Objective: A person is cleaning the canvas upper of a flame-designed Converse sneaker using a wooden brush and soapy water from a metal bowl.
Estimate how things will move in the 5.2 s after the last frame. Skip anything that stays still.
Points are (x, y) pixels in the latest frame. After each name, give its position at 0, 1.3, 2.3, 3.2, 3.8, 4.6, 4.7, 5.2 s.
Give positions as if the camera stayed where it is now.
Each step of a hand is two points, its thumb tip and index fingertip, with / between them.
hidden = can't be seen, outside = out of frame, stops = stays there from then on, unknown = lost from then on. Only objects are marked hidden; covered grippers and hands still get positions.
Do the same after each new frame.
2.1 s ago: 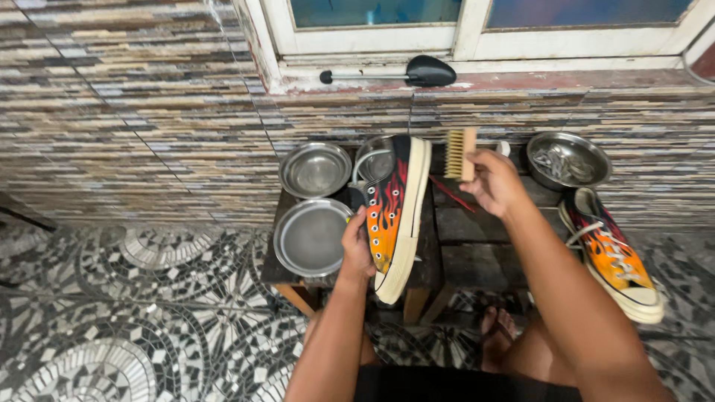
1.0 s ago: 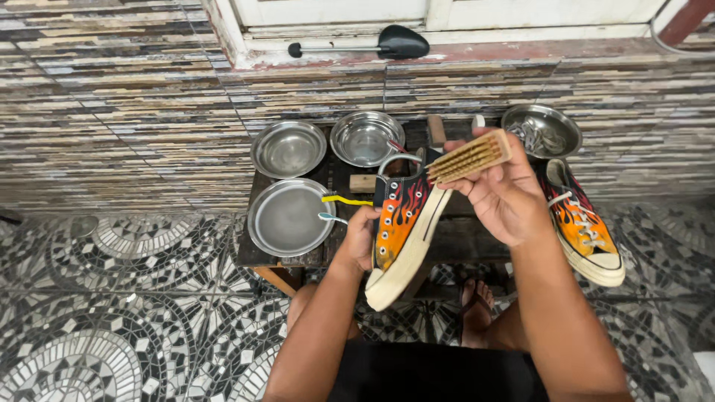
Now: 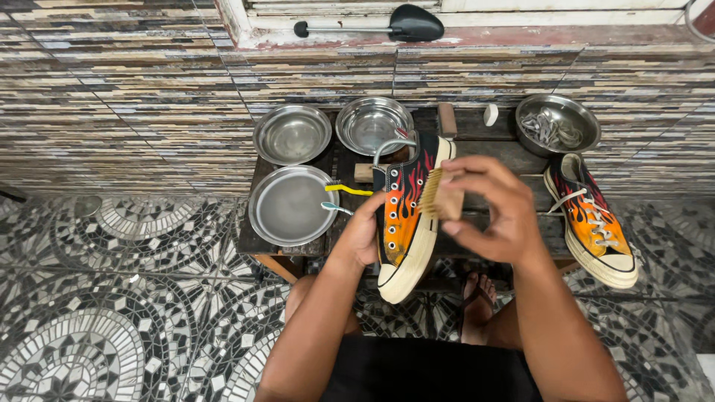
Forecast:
wooden scrub brush with tan bristles: (442, 195) (412, 223) (409, 211) (420, 205) (437, 184) (436, 178) (463, 163) (428, 202)
left hand: (395, 188)/(418, 197) (400, 198)/(407, 192) (397, 202)/(402, 187) (401, 201)/(403, 181) (404, 206)/(402, 177) (396, 203)/(396, 180) (398, 202)/(400, 179) (395, 205)/(402, 199)
right hand: (439, 228)/(445, 186) (395, 265)/(392, 249) (394, 251)/(397, 236) (403, 233)/(405, 207) (417, 215)/(425, 193) (412, 211)/(416, 187) (439, 190)/(446, 166) (412, 239)/(407, 226)

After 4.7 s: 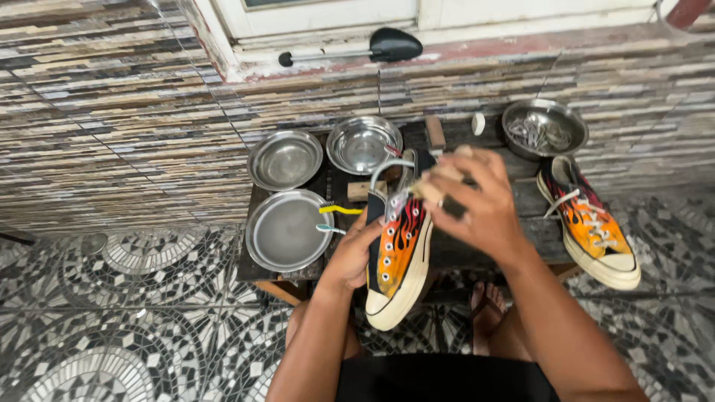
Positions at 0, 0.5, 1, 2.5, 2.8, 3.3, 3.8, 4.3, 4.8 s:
wooden scrub brush with tan bristles: (442, 179) (411, 220) (445, 183) (412, 247) (429, 212) (428, 190) (422, 214) (439, 180) (439, 203)
left hand: (387, 220)/(388, 196) (385, 223)/(392, 217) (390, 222)/(399, 216) (389, 225)/(396, 218) (390, 229)/(397, 222) (395, 222)/(392, 194) (399, 227)/(394, 194) (394, 223)/(391, 196) (400, 231)/(409, 216)
right hand: (423, 207)/(427, 182) (399, 258)/(394, 245) (425, 219)/(427, 196) (402, 285)/(394, 275) (403, 246)/(405, 224) (406, 219)/(406, 201) (403, 248)/(402, 228) (420, 206)/(424, 184) (417, 236)/(416, 217)

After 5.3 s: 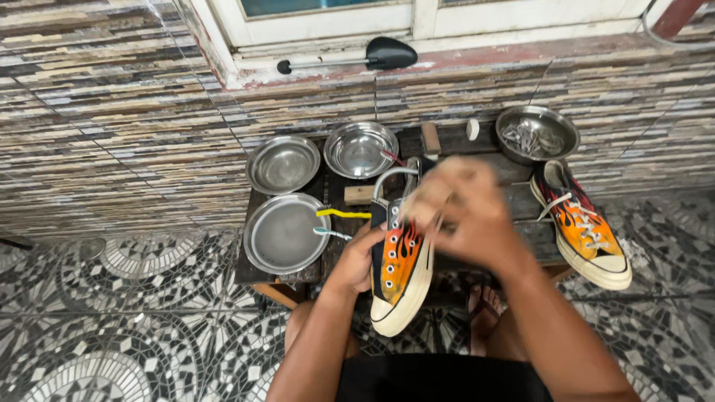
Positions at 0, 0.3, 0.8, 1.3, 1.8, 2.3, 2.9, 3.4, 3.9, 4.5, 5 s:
unlaced flame-print sneaker: (403, 248) (401, 248) (402, 247) (405, 231) (404, 244) (402, 222) (395, 232) (386, 226) (386, 229) (382, 231) (380, 227)
wooden scrub brush with tan bristles: (432, 193) (411, 220) (426, 214) (389, 255) (422, 207) (383, 266) (402, 246) (393, 240) (401, 234) (410, 224) (381, 276)
left hand: (390, 227)/(399, 221) (386, 231)/(395, 224) (386, 229)/(393, 222) (386, 226)/(390, 219) (389, 225)/(394, 216) (378, 219)/(390, 220) (379, 218)/(383, 210) (373, 215)/(374, 206) (376, 215)/(377, 209) (368, 216)/(368, 206) (362, 208)/(363, 198)
right hand: (412, 224)/(412, 206) (410, 249)/(404, 230) (403, 234)/(397, 216) (379, 282)/(364, 269) (402, 245)/(406, 221) (381, 295)/(360, 289) (378, 281)/(372, 266) (398, 266)/(388, 253) (378, 285)/(364, 270) (397, 258)/(390, 236) (374, 312)/(360, 299)

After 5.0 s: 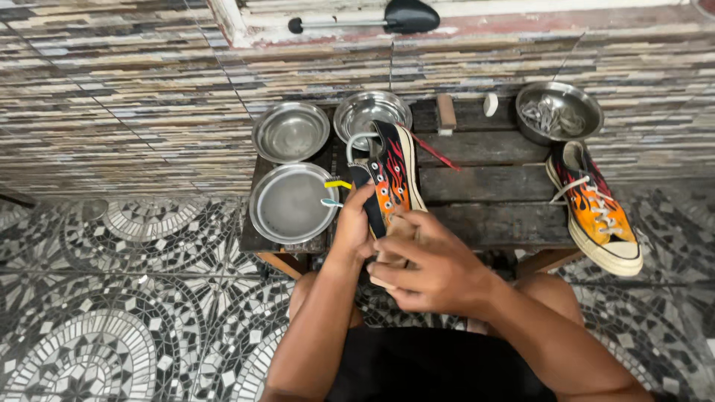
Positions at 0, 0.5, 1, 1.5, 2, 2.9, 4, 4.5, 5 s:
unlaced flame-print sneaker: (391, 201) (392, 201) (388, 197) (392, 199) (398, 208) (403, 207) (412, 219) stops
wooden scrub brush with tan bristles: (394, 250) (428, 203) (406, 248) (417, 225) (441, 212) (420, 239) (443, 199) (433, 220) (439, 195)
left hand: (374, 180)/(375, 170) (375, 182)/(375, 173) (373, 181)/(371, 170) (378, 183)/(378, 171) (386, 192)/(388, 184) (389, 191)/(393, 184) (397, 199)/(404, 190) (402, 206)/(408, 198) (402, 202)/(409, 195)
right hand: (386, 285)/(372, 272) (408, 236)/(402, 217) (396, 281)/(385, 263) (407, 262)/(393, 244) (425, 249)/(421, 234) (413, 282)/(397, 253) (429, 230)/(427, 209) (422, 255)/(416, 243) (422, 231)/(419, 209)

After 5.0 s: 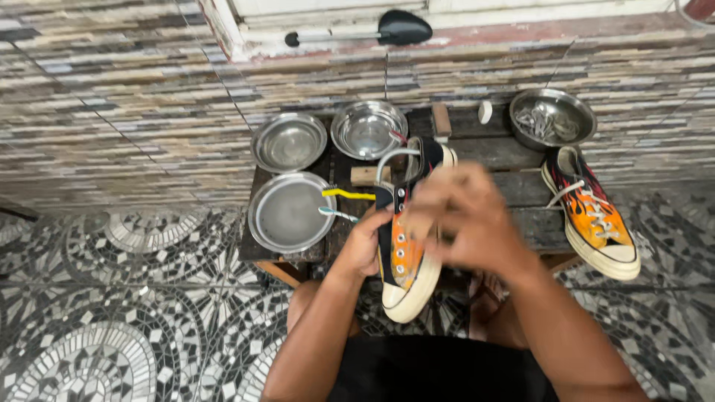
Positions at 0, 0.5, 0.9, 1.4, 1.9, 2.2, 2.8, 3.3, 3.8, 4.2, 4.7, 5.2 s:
wooden scrub brush with tan bristles: (430, 202) (421, 219) (417, 229) (433, 209) (444, 201) (452, 189) (417, 236) (508, 153) (449, 186) (423, 207) (439, 182) (418, 212)
left hand: (396, 210)/(404, 203) (392, 210)/(398, 204) (391, 209)/(397, 204) (390, 204)/(399, 198) (392, 210)/(401, 205) (393, 207)/(404, 204) (389, 211)/(398, 203) (396, 212)/(401, 202) (398, 216)/(397, 192) (402, 215)/(398, 185) stops
right hand: (414, 238)/(411, 217) (407, 257)/(404, 247) (403, 264)/(398, 252) (418, 240)/(416, 225) (422, 238)/(428, 215) (433, 222)/(430, 199) (406, 276)/(398, 263) (556, 157)/(528, 126) (464, 200)/(452, 163) (424, 217)/(408, 219) (444, 191)/(430, 182) (417, 226)/(401, 224)

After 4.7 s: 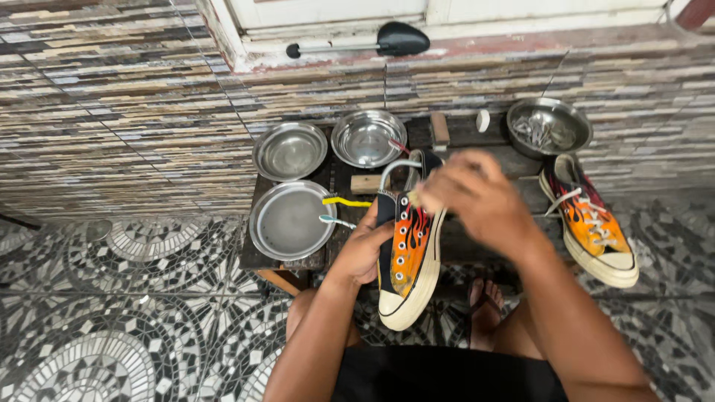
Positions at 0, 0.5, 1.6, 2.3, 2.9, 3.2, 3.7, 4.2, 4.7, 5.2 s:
wooden scrub brush with tan bristles: (437, 189) (416, 218) (444, 189) (419, 212) (413, 207) (425, 195) (413, 206) (449, 171) (408, 215) (412, 210)
right hand: (442, 198)/(428, 189) (415, 232)/(400, 231) (436, 229)/(441, 198) (403, 247)/(397, 234) (397, 238)/(395, 219) (408, 223)/(408, 203) (399, 230)/(403, 216) (433, 190)/(438, 166) (393, 245)/(391, 224) (399, 245)/(396, 220)

